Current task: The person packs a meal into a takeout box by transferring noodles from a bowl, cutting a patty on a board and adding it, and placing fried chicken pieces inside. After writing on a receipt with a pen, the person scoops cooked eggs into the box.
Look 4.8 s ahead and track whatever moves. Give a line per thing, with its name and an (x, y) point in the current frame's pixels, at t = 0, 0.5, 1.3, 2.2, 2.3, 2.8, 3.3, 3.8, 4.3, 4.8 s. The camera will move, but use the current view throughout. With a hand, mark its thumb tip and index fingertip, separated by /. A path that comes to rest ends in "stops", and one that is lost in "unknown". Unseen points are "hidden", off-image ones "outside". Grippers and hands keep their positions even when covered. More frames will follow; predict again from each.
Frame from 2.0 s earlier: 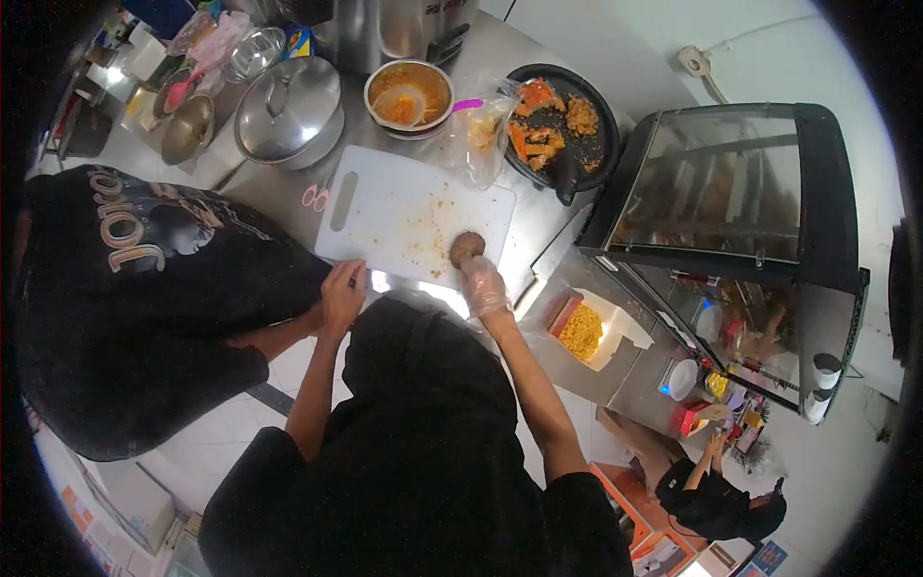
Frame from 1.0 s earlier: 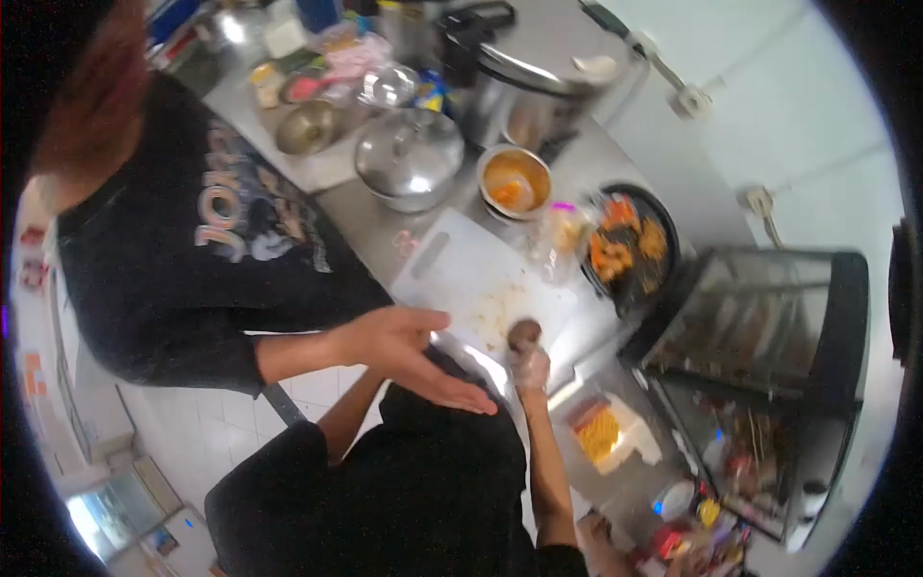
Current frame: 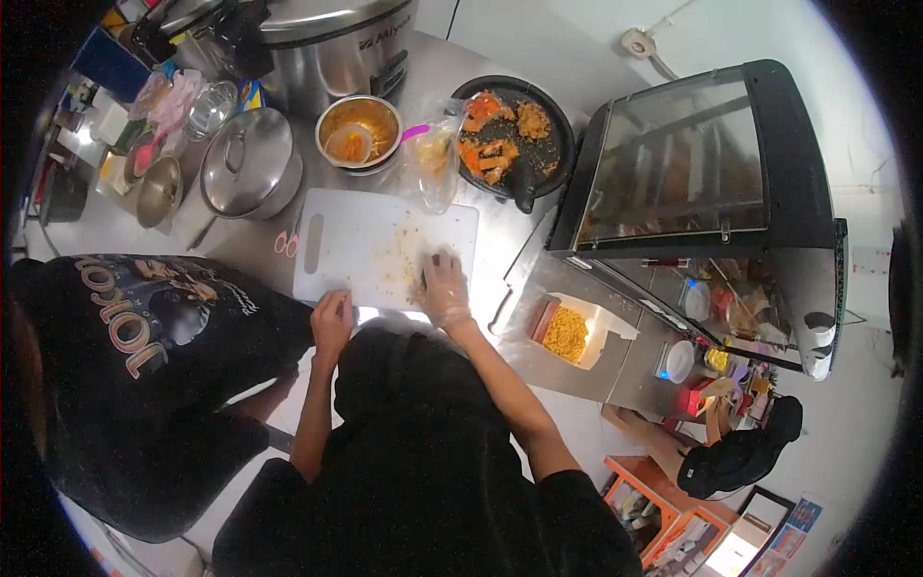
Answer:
white-handled kitchen knife: (521, 274) (516, 273) (481, 281) (447, 314) (445, 313) (442, 319) (445, 306) (456, 304) (485, 282) (490, 297)
left hand: (346, 293)/(345, 291) (346, 295)/(344, 291) (394, 236)/(395, 232) (456, 238)/(459, 236) (456, 236)/(459, 234) (454, 239)/(457, 236) (455, 228)/(459, 224) (480, 228)/(483, 225) (403, 261)/(403, 254) (339, 314)/(338, 309)
right hand: (422, 274)/(433, 246) (490, 275)/(507, 266) (478, 321)/(486, 312) (448, 336)/(453, 332) (446, 337)/(452, 334) (446, 341)/(453, 335) (449, 330)/(453, 325) (457, 324)/(463, 327) (487, 300)/(497, 311) (413, 280)/(431, 260)

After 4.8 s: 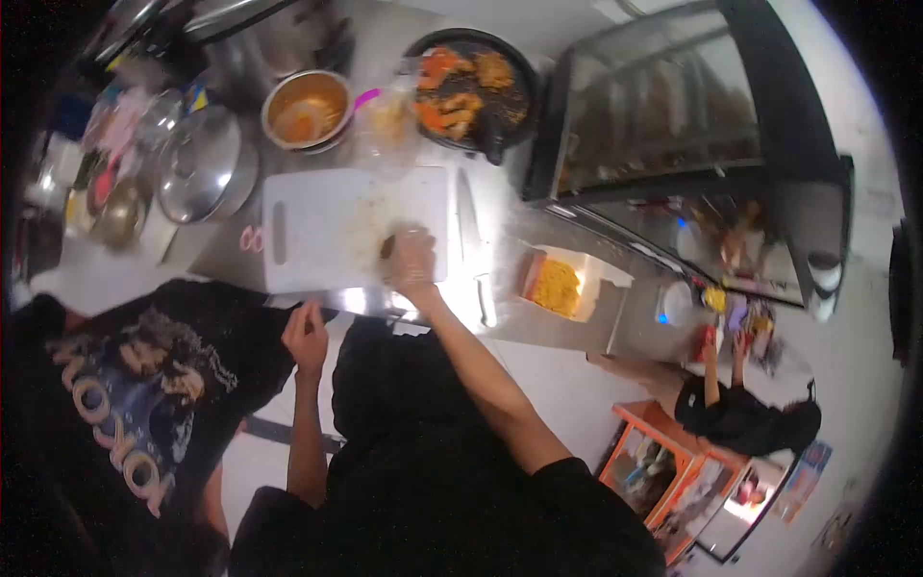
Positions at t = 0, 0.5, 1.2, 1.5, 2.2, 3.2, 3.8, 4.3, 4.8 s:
brown meat patty: (399, 248) (417, 254) (545, 292) (517, 271) (509, 264) stops
paper takeout box of noodles: (564, 286) (564, 286) (564, 286) (564, 286) (560, 285) (608, 297) stops
left hand: (315, 302)/(313, 297) (337, 304)/(336, 299) (436, 340)/(436, 335) (510, 329)/(514, 323) (550, 291)/(536, 271) (702, 306)/(702, 291) (746, 315)/(749, 313) (670, 345)/(668, 341) (667, 340)/(664, 335)
right hand: (388, 253)/(403, 229) (413, 256)/(415, 251) (572, 299)/(572, 295) (551, 283)/(551, 285) (606, 295)/(607, 285) (783, 253)/(783, 250) (771, 253)/(767, 253) (796, 279)/(793, 268) (794, 292)/(794, 284)

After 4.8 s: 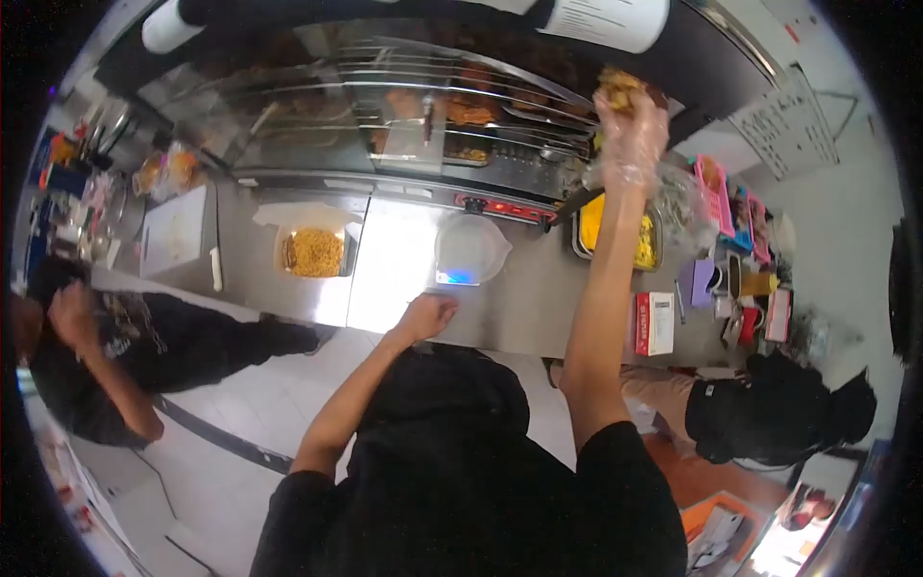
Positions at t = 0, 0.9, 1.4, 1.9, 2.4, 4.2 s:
handful of fried chicken pieces: (622, 92) (517, 226) (460, 242) stops
left hand: (452, 306)/(454, 301) (460, 240)/(467, 236) (413, 257)/(417, 251) (396, 332)/(399, 331) (420, 342)/(422, 340) (339, 70)/(327, 59)
right hand: (627, 84)/(627, 77) (524, 222)/(527, 204) (493, 263)/(495, 244) (528, 328)/(526, 324) (513, 330)/(511, 325) (593, 64)/(596, 58)

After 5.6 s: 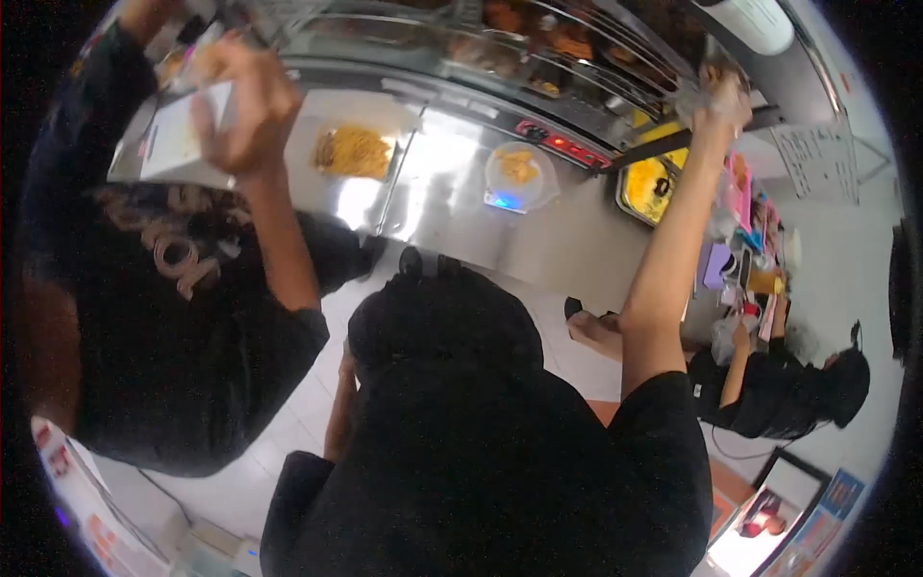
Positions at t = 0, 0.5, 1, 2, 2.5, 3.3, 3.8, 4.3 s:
brown meat patty: (325, 150) (325, 150) (325, 150) (325, 150) (325, 150) (325, 150) (341, 158) (359, 167)
paper takeout box of noodles: (356, 149) (356, 149) (356, 149) (356, 149) (356, 149) (356, 149) (361, 151) (384, 155)
handful of fried chicken pieces: (516, 166) (516, 166) (516, 166) (516, 166) (516, 166) (516, 166) (513, 171) (447, 140)
small handful of fried chicken pieces: (717, 75) (538, 175) (589, 152) (596, 144) (553, 219) hidden hidden hidden
clear plastic bowl: (521, 175) (521, 175) (521, 175) (521, 175) (521, 175) (521, 175) (521, 179) (457, 147)
left hand: (176, 125)/(240, 46) (371, 331)/(367, 322) (381, 338)/(378, 333) (367, 289)/(369, 287) (381, 269)/(376, 269) (388, 217)/(385, 216) (331, 133)/(320, 130) (341, 148)/(342, 146)
right hand: (726, 62)/(722, 57) (530, 160)/(532, 158) (588, 133)/(580, 139) (600, 127)/(615, 127) (560, 212)/(565, 193) (686, 50)/(705, 59) (531, 193)/(531, 196) (470, 145)/(487, 149)

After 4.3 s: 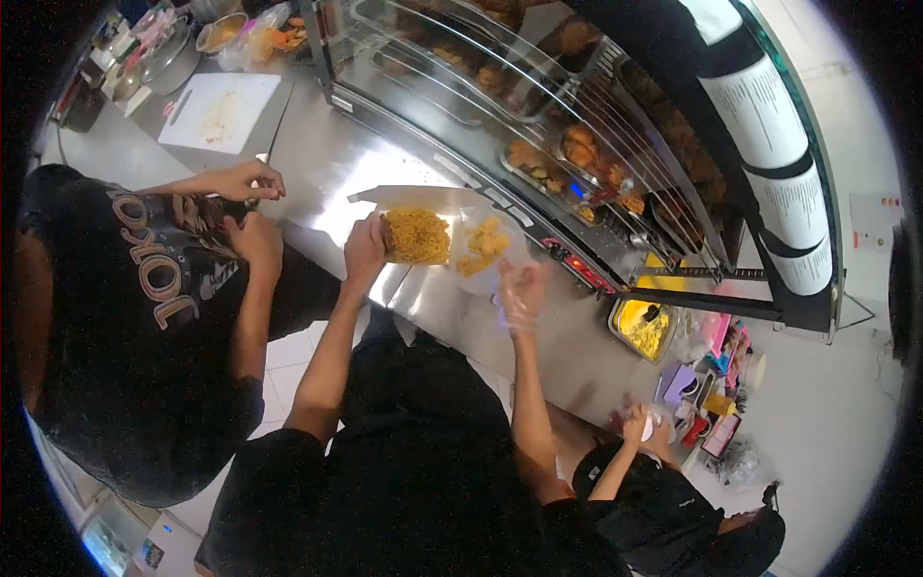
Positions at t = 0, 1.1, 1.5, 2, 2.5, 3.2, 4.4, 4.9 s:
handful of fried chicken pieces: (483, 245) (434, 230) (436, 231) (440, 232) stops
clear plastic bowl: (489, 254) (519, 269) stops
left hand: (376, 215)/(377, 209) (371, 223)/(370, 214) (369, 224)/(370, 213) (369, 224)/(371, 220) (382, 274)/(383, 262) (368, 295)/(367, 297) (325, 37)/(316, 29) (379, 229)/(381, 224)
right hand: (503, 258)/(516, 264) (525, 298)/(542, 299) (417, 240)/(413, 216) (454, 238)/(463, 237) (420, 299)/(421, 282) (431, 337)/(411, 317) (484, 317)/(489, 308) (468, 260)/(484, 261)

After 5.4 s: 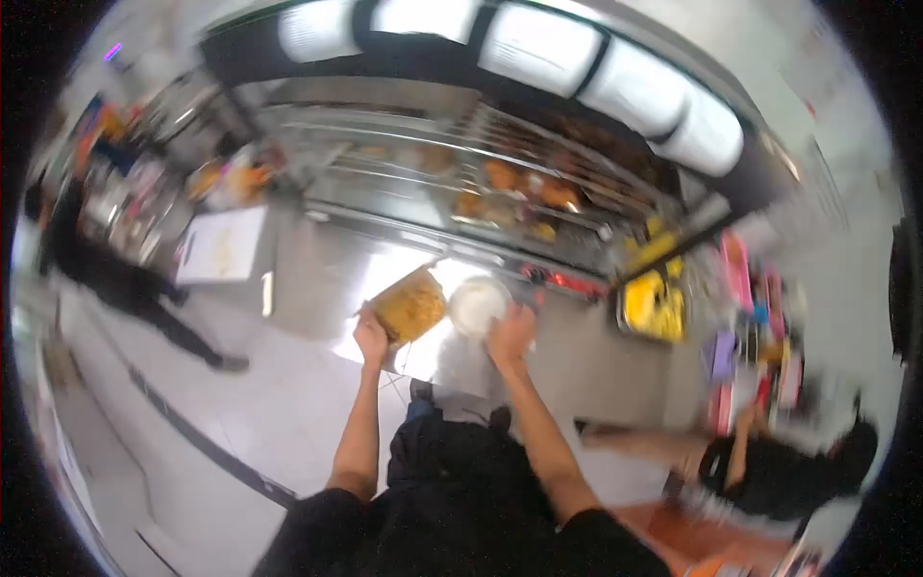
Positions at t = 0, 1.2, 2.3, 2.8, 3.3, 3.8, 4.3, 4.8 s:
brown meat patty: hidden (343, 406) (553, 356) (558, 350) stops
paper takeout box of noodles: (407, 306) (366, 382) (572, 345) stops
handful of fried chicken pieces: (424, 300) (382, 372) (585, 342) stops
white paper receipt: (317, 30) (317, 30) (609, 378) (616, 376) (621, 376) (665, 357) stops
left hand: (369, 310)/(368, 302) (317, 388)/(331, 388) (551, 331)/(545, 333) (561, 353)/(548, 345) (617, 399)/(616, 378) (658, 374)/(660, 354) stops
right hand: (497, 312)/(509, 300) (318, 102)/(327, 67) (612, 383)/(617, 370) (631, 380)/(634, 370) (665, 387)/(665, 384) (692, 369)/(695, 365) (692, 363)/(693, 359) (693, 368)/(701, 370)

